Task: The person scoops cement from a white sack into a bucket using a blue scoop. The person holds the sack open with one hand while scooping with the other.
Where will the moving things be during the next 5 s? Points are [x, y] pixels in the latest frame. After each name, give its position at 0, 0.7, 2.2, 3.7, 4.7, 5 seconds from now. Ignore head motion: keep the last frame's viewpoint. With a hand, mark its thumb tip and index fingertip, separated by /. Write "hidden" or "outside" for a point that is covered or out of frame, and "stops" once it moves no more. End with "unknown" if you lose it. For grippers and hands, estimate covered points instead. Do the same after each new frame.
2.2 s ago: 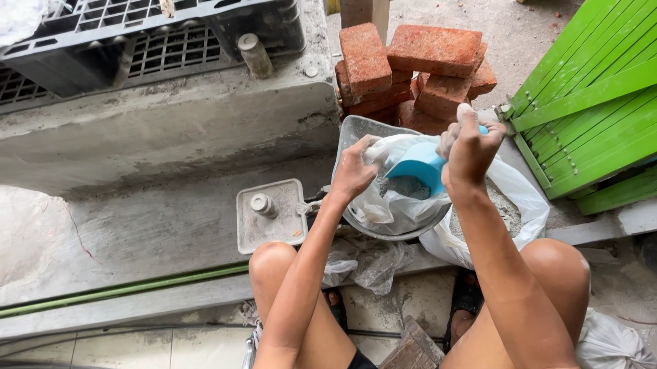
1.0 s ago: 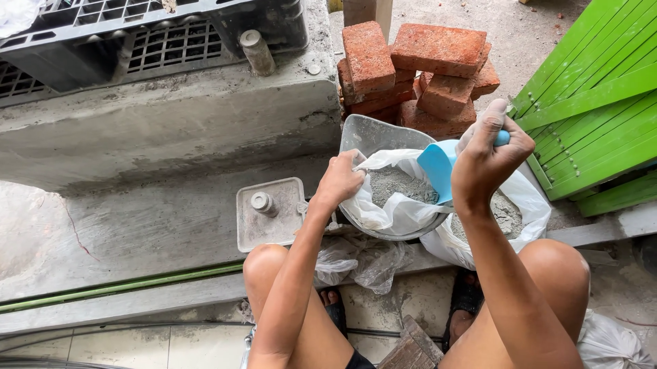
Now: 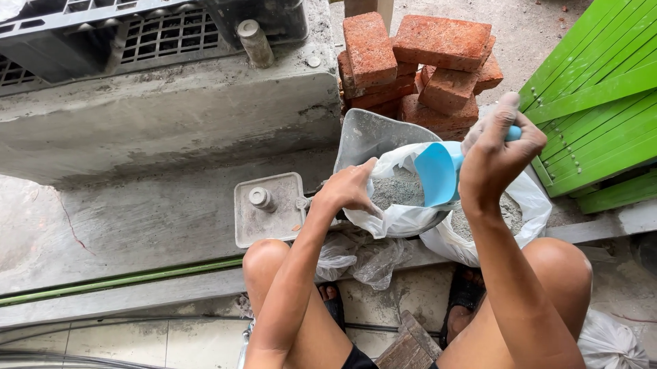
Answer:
blue plastic scoop: [439, 171] [421, 172] [421, 178] [412, 174] [416, 170] [423, 159]
white plastic bag of cement: [400, 191] [397, 192] [398, 189] [401, 183] [396, 180] [395, 176]
left hand: [380, 220]/[368, 179] [387, 199]/[372, 179] [367, 166]/[366, 168] [362, 162]/[352, 165] [347, 151]/[337, 151] [353, 137]/[347, 135]
right hand: [511, 93]/[490, 145] [483, 104]/[464, 150] [430, 177]/[472, 172] [424, 169]/[445, 180] [435, 161]/[462, 179] [447, 155]/[473, 173]

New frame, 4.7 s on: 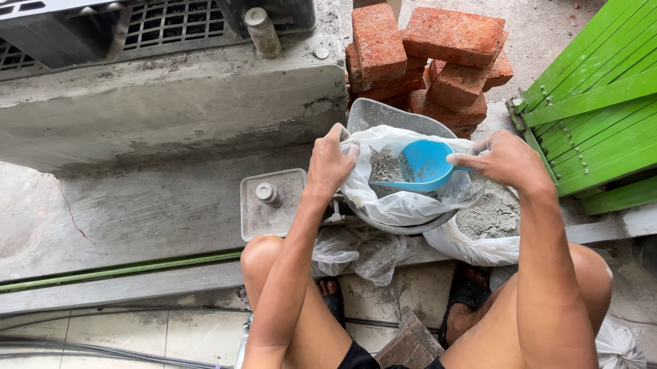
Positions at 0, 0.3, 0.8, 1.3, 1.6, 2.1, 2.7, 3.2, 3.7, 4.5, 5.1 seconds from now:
blue plastic scoop: [425, 166] [432, 156] [445, 147] [445, 150] [424, 168] [419, 168] [416, 168] [420, 162] [431, 153] [445, 149] [445, 150]
left hand: [355, 146]/[344, 145] [362, 131]/[357, 129] [365, 133]/[349, 122] [340, 151]/[359, 132] [371, 155]/[366, 141] [368, 169]/[358, 165] [362, 160]/[355, 165] [369, 146]/[360, 150] [367, 134]/[352, 123] [348, 151]/[355, 114] [349, 152]/[372, 112]
right hand: [446, 158]/[472, 177] [457, 152]/[483, 171] [477, 148]/[506, 167] [474, 151]/[500, 159] [433, 165]/[475, 165] [433, 155]/[457, 160] [429, 153]/[445, 167] [437, 139]/[454, 157] [455, 136]/[475, 136] [474, 132]/[490, 136] [474, 134]/[489, 146]

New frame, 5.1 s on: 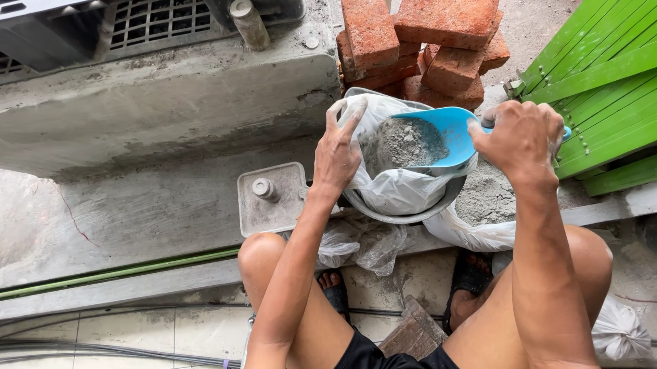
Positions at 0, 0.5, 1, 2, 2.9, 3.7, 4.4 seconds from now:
blue plastic scoop: [441, 137] [447, 138] [447, 138] [444, 143] [425, 155] [421, 162] [428, 158]
left hand: [344, 143]/[365, 101] [347, 154]/[360, 99] [352, 149]/[369, 101] [357, 144]/[350, 107] [353, 127]/[343, 115] [374, 126]/[374, 134] [362, 132]/[358, 129]
right hand: [471, 119]/[486, 131] [479, 119]/[491, 129] [479, 125]/[489, 125] [473, 127]/[491, 135] [445, 148]/[454, 150] [437, 161]/[446, 164] [456, 153]/[463, 167]

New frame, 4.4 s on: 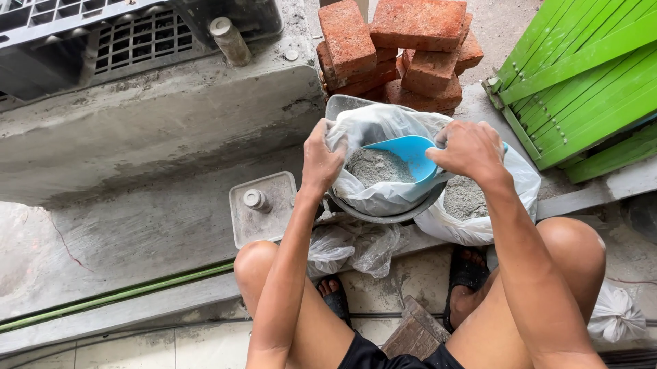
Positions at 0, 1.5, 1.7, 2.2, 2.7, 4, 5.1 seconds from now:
blue plastic scoop: [411, 158] [425, 131] [424, 130] [419, 135] [423, 137] [426, 134] [397, 159]
left hand: [346, 137]/[341, 134] [337, 160]/[336, 119] [337, 162]/[338, 118] [341, 166]/[332, 118] [341, 170]/[334, 120] [351, 146]/[336, 114] [353, 151]/[348, 109]
right hand: [437, 151]/[445, 164] [458, 123]/[461, 135] [458, 124]/[459, 133] [449, 128]/[456, 137] [455, 129]/[463, 140] [459, 121]/[464, 131] [410, 155]/[429, 155]

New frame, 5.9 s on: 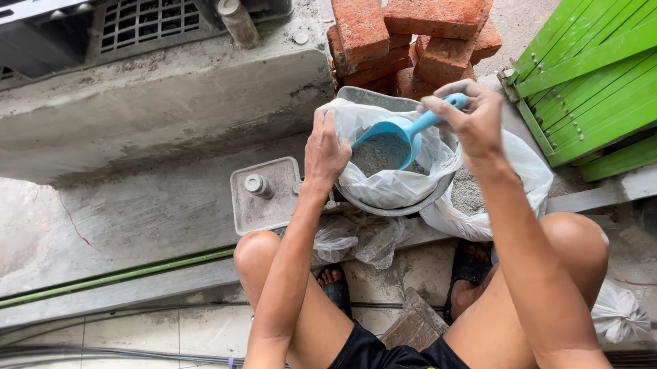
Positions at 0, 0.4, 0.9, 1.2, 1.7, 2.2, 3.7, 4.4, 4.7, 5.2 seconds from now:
blue plastic scoop: [394, 141] [399, 144] [411, 141] [411, 140] [410, 149] [402, 153] [433, 129] [424, 132] [427, 132] [434, 127]
left hand: [338, 140]/[335, 113] [346, 139]/[341, 123] [341, 135]/[341, 118] [344, 138]/[347, 120] [352, 146]/[353, 127] [354, 141]/[359, 124] [335, 130]/[330, 118] [340, 119]/[342, 114] [334, 117]/[334, 113] [334, 116]/[332, 111]
right hand: [417, 99]/[429, 92] [459, 85]/[454, 119] [486, 106]/[479, 127] [472, 88]/[471, 105] [423, 154]/[446, 157] [422, 153]/[434, 160] [467, 119]/[479, 114] [455, 124]/[472, 116] [458, 126]/[472, 117] [464, 121]/[477, 115]

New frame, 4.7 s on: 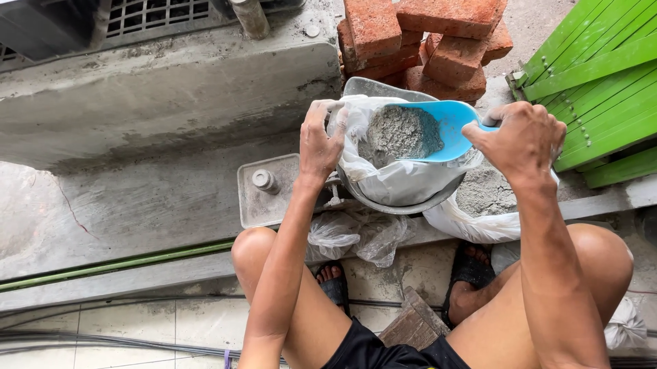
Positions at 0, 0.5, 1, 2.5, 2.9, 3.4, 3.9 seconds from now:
blue plastic scoop: [437, 130] [444, 125] [445, 125] [574, 155] [539, 188] [527, 196] [523, 199]
left hand: [345, 110]/[345, 106] [344, 110]/[343, 105] [346, 114]/[340, 105] [527, 158]/[530, 150] [494, 202]/[483, 192] [479, 220]/[464, 206] [480, 240]/[486, 246]
right hand: [469, 125]/[483, 117] [476, 120]/[489, 115] [482, 121]/[494, 110] [625, 158]/[628, 174] [565, 192]/[585, 195] [538, 212]/[563, 203] [538, 220]/[555, 212]

